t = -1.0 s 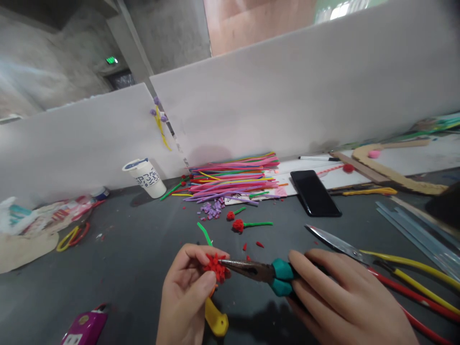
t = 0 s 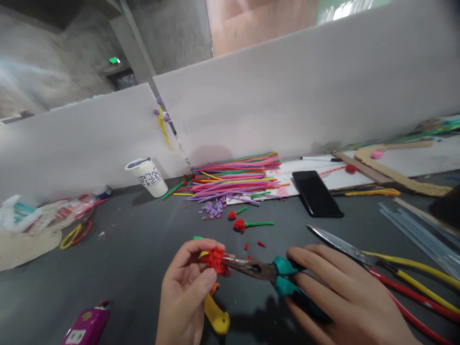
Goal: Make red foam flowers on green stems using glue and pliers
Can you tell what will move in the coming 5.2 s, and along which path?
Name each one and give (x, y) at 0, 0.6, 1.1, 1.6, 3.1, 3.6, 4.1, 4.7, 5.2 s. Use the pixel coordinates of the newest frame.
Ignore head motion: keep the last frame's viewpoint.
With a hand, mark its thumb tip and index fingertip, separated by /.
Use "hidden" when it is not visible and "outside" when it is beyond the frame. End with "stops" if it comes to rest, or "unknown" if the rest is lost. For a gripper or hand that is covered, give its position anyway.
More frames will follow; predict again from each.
teal-handled needle-nose pliers: (270, 272) (268, 274) (266, 280) (264, 271) (266, 270) (266, 268) (270, 266) (270, 247) (267, 264)
left hand: (218, 262)/(214, 246) (216, 259)/(217, 253) (219, 263)/(218, 258) (218, 256)/(217, 250) (220, 258)/(217, 252) (223, 253)/(219, 252) (220, 254)/(216, 248) (213, 253)/(217, 243) (214, 255)/(214, 240)
right hand: (296, 278)/(289, 287) (295, 278)/(290, 293) (284, 296)/(298, 322) (288, 281)/(280, 292) (287, 280)/(287, 289) (292, 282)/(287, 286) (292, 270)/(290, 279) (284, 270)/(289, 280) (291, 281)/(286, 287)

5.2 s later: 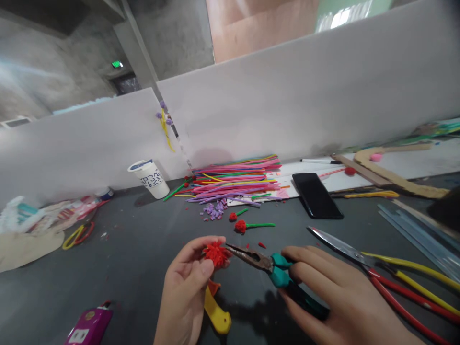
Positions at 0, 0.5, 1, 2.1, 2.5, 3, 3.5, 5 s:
red foam flower on green stem: (216, 255) (217, 256) (218, 256) (223, 260) (224, 263) (221, 264) stops
teal-handled needle-nose pliers: (267, 264) (267, 268) (265, 268) (266, 273) (264, 268) (265, 269) stops
left hand: (217, 254)/(215, 240) (219, 255)/(217, 241) (220, 256)/(217, 243) (223, 253)/(227, 252) (223, 252)/(225, 251) stops
right hand: (291, 279)/(286, 286) (292, 282)/(284, 287) (291, 283)/(281, 283) (287, 288)/(293, 302) (290, 279)/(286, 291) (293, 275)/(287, 287) (296, 278)/(287, 287) (290, 285)/(289, 299)

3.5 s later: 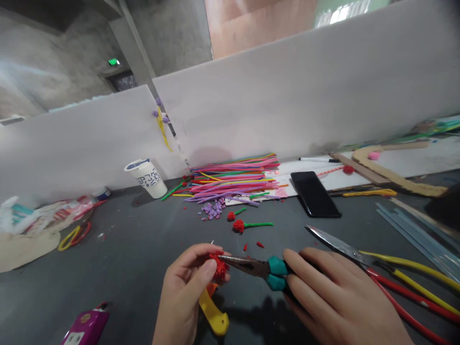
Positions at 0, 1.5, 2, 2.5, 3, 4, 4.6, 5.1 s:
right hand: (294, 279)/(285, 287) (288, 286)/(287, 300) (289, 280)/(287, 290) (291, 279)/(284, 285) (293, 283)/(286, 295) (294, 283)/(285, 292) (292, 280)/(288, 293) (300, 281)/(290, 290)

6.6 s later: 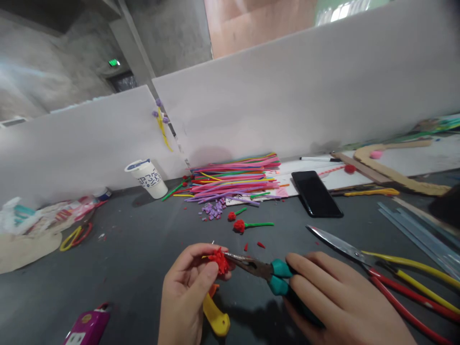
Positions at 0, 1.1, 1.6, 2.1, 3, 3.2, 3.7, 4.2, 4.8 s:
left hand: (220, 257)/(217, 251) (214, 257)/(216, 244) (214, 258)/(217, 246) (216, 259)/(219, 247) (226, 260)/(229, 253) (228, 258)/(232, 251) (225, 260)/(225, 252) stops

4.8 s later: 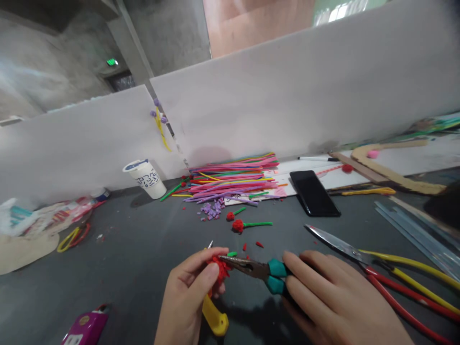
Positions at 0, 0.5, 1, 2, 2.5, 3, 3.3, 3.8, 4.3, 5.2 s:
red foam flower on green stem: (220, 267) (217, 266) (216, 267) (215, 266) (212, 262) (211, 262) (212, 262) (215, 266) (212, 264) (216, 265)
left hand: (222, 257)/(225, 252) (221, 257)/(224, 250) (219, 267)/(215, 252) (218, 265)/(215, 255) (216, 262)/(209, 252) (216, 262)/(209, 252) (216, 262)/(209, 253) (217, 263)/(212, 256) (218, 266)/(210, 254) (224, 263)/(214, 258)
right hand: (290, 281)/(286, 294) (286, 273)/(282, 284) (294, 276)/(287, 283) (297, 281)/(287, 288) (292, 283)/(281, 292) (291, 285)/(281, 295) (291, 286)/(281, 294) (290, 285)/(284, 297) (291, 286)/(280, 292) (291, 285)/(286, 297)

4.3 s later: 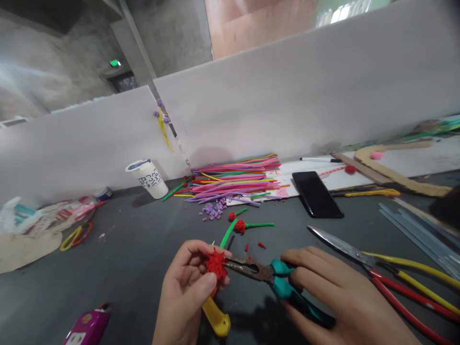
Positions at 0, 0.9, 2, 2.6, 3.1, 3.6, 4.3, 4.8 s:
red foam flower on green stem: (216, 264) (219, 266) (220, 269) (222, 270) (214, 263) (218, 265) stops
left hand: (222, 266)/(213, 254) (227, 263)/(217, 258) (220, 258)/(216, 259) (221, 254)/(217, 260) (214, 258)/(209, 256) (216, 260)/(212, 257) stops
right hand: (294, 288)/(283, 293) (294, 287)/(289, 298) (296, 285)/(290, 299) (297, 291)/(293, 296) (299, 284)/(292, 290) (295, 279)/(288, 289) (297, 283)/(291, 300) (295, 280)/(291, 292)

